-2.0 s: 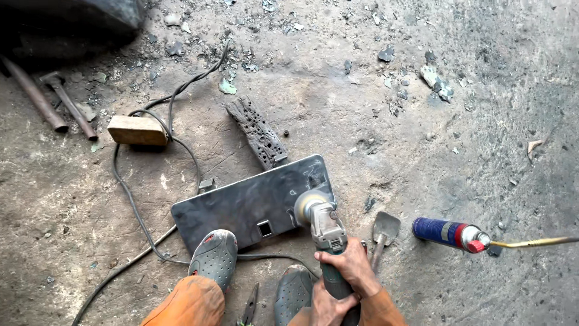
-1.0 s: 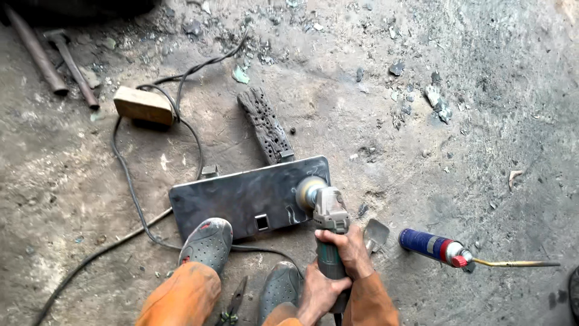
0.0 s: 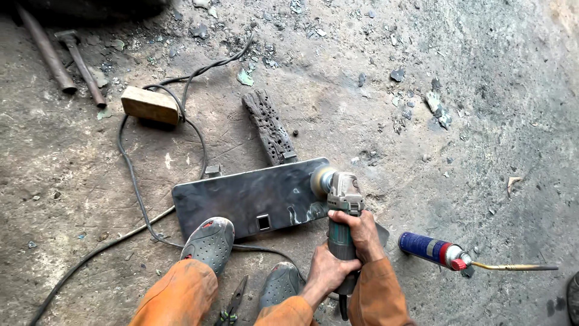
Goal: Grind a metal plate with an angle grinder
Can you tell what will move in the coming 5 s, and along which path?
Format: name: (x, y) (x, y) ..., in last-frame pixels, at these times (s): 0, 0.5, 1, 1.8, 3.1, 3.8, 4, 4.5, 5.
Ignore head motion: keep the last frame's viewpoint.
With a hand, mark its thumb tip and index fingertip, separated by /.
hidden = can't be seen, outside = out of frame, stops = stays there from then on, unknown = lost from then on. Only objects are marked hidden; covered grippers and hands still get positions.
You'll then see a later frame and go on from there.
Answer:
grey and teal angle grinder: (343, 212) (344, 212) (330, 210) (334, 221) (335, 230) (339, 235) (338, 235) (341, 235) (333, 239)
left hand: (359, 263)/(350, 255) (360, 262)/(352, 258) (349, 268)/(340, 257) (351, 277)/(342, 265) (348, 283)/(338, 274) (353, 287)/(338, 267) (350, 294)/(341, 290) (354, 292)/(346, 283) (350, 287)/(342, 275)
right hand: (330, 214)/(336, 216) (332, 213)/(337, 213) (317, 222)/(321, 219) (321, 225)/(324, 225) (321, 236)/(329, 232) (329, 229)/(336, 231) (325, 239)/(328, 244) (329, 238)/(332, 242) (319, 239)/(328, 244)

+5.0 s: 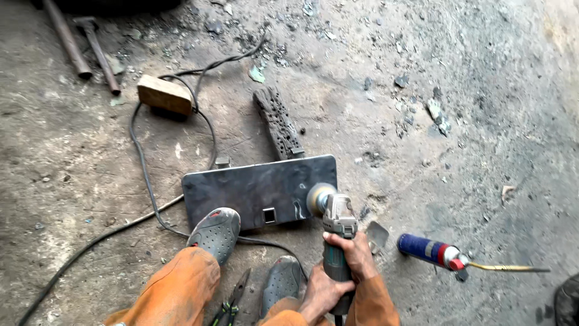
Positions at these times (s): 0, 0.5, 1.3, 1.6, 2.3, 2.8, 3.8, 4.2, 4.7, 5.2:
grey and teal angle grinder: (337, 233) (333, 234) (298, 233) (306, 236) (280, 219) (340, 201) (307, 240) (315, 239) (322, 245) (324, 248)
left hand: (353, 279)/(345, 268) (341, 288)/(332, 280) (298, 290)/(292, 278) (304, 295)/(296, 285) (290, 274)/(285, 266) (342, 254)/(334, 245) (287, 285)/(280, 270) (289, 282)/(283, 266) (303, 291)/(294, 275) (303, 299)/(295, 281)
right hand: (324, 232)/(332, 238) (319, 237)/(327, 244) (283, 236)/(290, 239) (292, 239)/(297, 244) (267, 222)/(277, 220) (323, 198)/(327, 202) (308, 242)/(302, 249) (318, 241)/(309, 252) (325, 247)/(316, 256) (322, 251)/(321, 266)

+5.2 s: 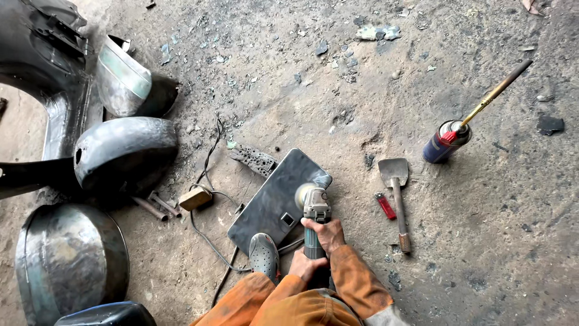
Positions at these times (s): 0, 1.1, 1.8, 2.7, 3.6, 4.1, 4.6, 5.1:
grey and teal angle grinder: (315, 218) (319, 227) (310, 229) (328, 227) (343, 202) (343, 201) (334, 216) (333, 223)
left hand: (328, 263)/(322, 255) (331, 269)/(325, 261) (324, 271)/(318, 264) (337, 269)/(327, 256) (350, 241)/(344, 239) (352, 238)/(345, 235) (339, 260)/(330, 243) (333, 266)/(326, 240)
right hand: (304, 221)/(315, 232) (306, 228)/(313, 235) (297, 230)/(311, 237) (315, 230)/(318, 235) (337, 204)/(337, 213) (339, 201)/(339, 209) (330, 219)/(327, 224) (323, 224)/(319, 231)

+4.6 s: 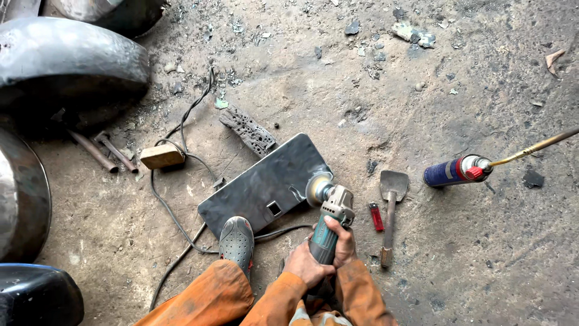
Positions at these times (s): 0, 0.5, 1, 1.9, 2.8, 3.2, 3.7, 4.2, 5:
grey and teal angle grinder: (333, 217) (329, 224) (330, 221) (315, 212) (335, 213) (324, 209) (327, 211) (328, 206) (318, 210)
left hand: (333, 268)/(321, 245) (322, 272)/(314, 239) (326, 269)/(320, 244) (319, 261)/(312, 253) (339, 263)/(331, 247) (331, 259)/(323, 251) (332, 262)/(331, 252) (333, 260)/(329, 249) (322, 261)/(323, 251)
right hand: (327, 219)/(320, 223) (320, 223)/(311, 229) (322, 221)/(316, 227) (304, 209)/(311, 220) (325, 213)/(322, 221) (310, 210)/(317, 214) (316, 209)/(322, 212) (321, 207)/(323, 215) (308, 211)/(315, 212)

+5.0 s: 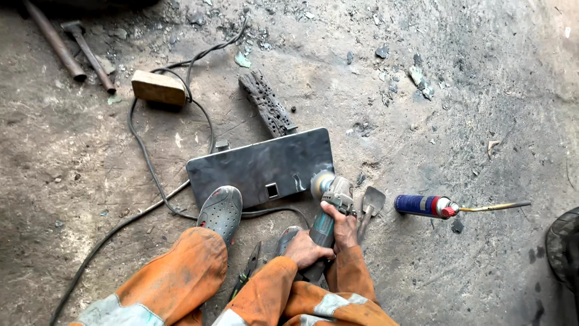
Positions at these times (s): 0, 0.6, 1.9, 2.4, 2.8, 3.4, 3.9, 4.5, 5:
grey and teal angle grinder: (333, 206) (332, 206) (322, 212) (325, 214) (324, 215) (328, 218) (327, 221) (282, 216) (291, 216)
left hand: (331, 255)/(326, 245) (341, 254)/(326, 243) (308, 256)/(299, 247) (310, 259)/(300, 250) (308, 257)/(297, 249) (309, 259)/(300, 252) (313, 263)/(302, 256) (274, 267)/(267, 261) (276, 269)/(272, 258)
right hand: (323, 204)/(325, 207) (319, 199)/(324, 208) (321, 209)/(322, 221) (325, 210)/(324, 225) (326, 212)/(324, 225) (335, 216)/(331, 226) (327, 218)/(326, 224) (288, 216)/(289, 220) (294, 216)/(299, 231)

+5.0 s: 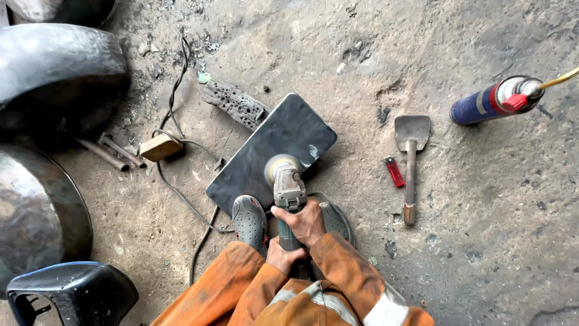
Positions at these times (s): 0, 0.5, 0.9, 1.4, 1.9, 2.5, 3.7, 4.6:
grey and teal angle grinder: (289, 204) (290, 204) (291, 206) (296, 205) (295, 215) (301, 212) (310, 215) (318, 211)
left hand: (305, 254)/(298, 245) (306, 254)/(293, 250) (305, 252)/(294, 247) (305, 255)/(293, 250) (302, 257)/(293, 247) (306, 259)/(296, 246) (312, 260)/(301, 231) (316, 253)/(301, 219)
right hand: (274, 210)/(291, 219) (275, 210)/(294, 222) (279, 211)/(293, 218) (282, 212)/(297, 219) (284, 220)/(290, 223) (292, 217)/(297, 216) (302, 220)/(300, 219) (310, 217)/(312, 200)

